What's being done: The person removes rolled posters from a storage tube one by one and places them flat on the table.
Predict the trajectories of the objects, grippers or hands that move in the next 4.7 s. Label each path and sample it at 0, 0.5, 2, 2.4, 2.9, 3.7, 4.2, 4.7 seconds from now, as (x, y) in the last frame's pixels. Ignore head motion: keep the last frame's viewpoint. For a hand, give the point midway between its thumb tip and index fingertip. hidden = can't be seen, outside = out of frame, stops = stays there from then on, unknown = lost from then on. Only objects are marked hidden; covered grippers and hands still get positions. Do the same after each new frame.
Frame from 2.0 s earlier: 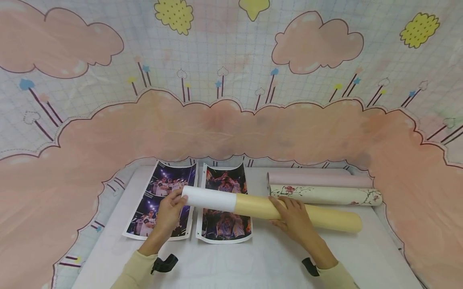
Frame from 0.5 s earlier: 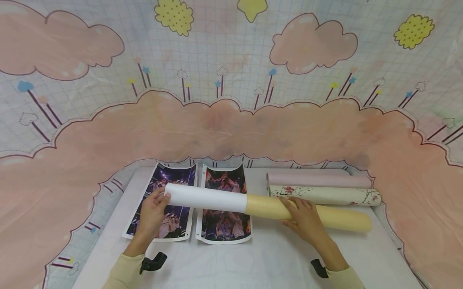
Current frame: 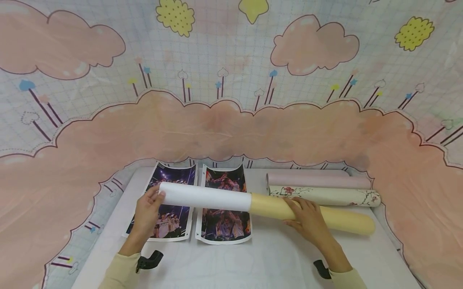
World Champions poster: (211, 198) (203, 197) (191, 191) (192, 191) (192, 193) (192, 195) (210, 188) (236, 179)
yellow poster tube: (313, 215) (319, 216) (331, 215) (332, 212) (329, 206) (325, 194) stops
cream floral poster tube: (325, 196) (325, 196) (325, 196) (325, 193) (322, 189) (319, 180) stops
pink poster tube: (320, 181) (320, 181) (320, 181) (320, 181) (317, 175) (314, 168) stops
left hand: (160, 188) (150, 188) (137, 184) (138, 184) (137, 186) (138, 189) (157, 179) (184, 172)
right hand: (279, 210) (285, 209) (299, 216) (299, 212) (297, 205) (297, 194) (284, 187) (263, 190)

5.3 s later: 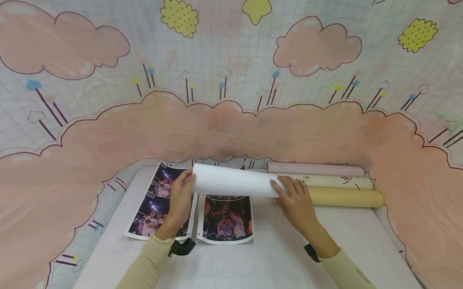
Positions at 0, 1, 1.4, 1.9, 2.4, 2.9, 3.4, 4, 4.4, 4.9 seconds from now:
World Champions poster: (240, 182) (239, 165) (236, 174) (244, 182) (246, 190) (245, 197) (245, 199) (243, 198) (231, 180) (215, 170)
left hand: (191, 171) (218, 181) (217, 183) (215, 187) (213, 191) (214, 196) (209, 197) (208, 198) (198, 190) (190, 189)
right hand: (268, 190) (260, 190) (258, 195) (270, 192) (268, 195) (269, 198) (271, 197) (276, 190) (280, 190) (263, 196)

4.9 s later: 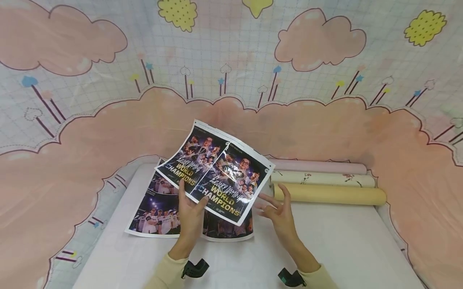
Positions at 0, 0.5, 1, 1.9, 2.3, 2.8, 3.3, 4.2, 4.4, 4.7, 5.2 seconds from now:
World Champions poster: (216, 168) (229, 175) (244, 181) (256, 205) (264, 207) (283, 210) (300, 217) (317, 227) (318, 227) (318, 225) hidden
left hand: (190, 187) (196, 192) (179, 186) (206, 201) (213, 202) (232, 205) (253, 211) (275, 228) stops
right hand: (264, 194) (260, 194) (284, 192) (299, 204) (305, 207) (318, 213) (333, 221) (350, 226) stops

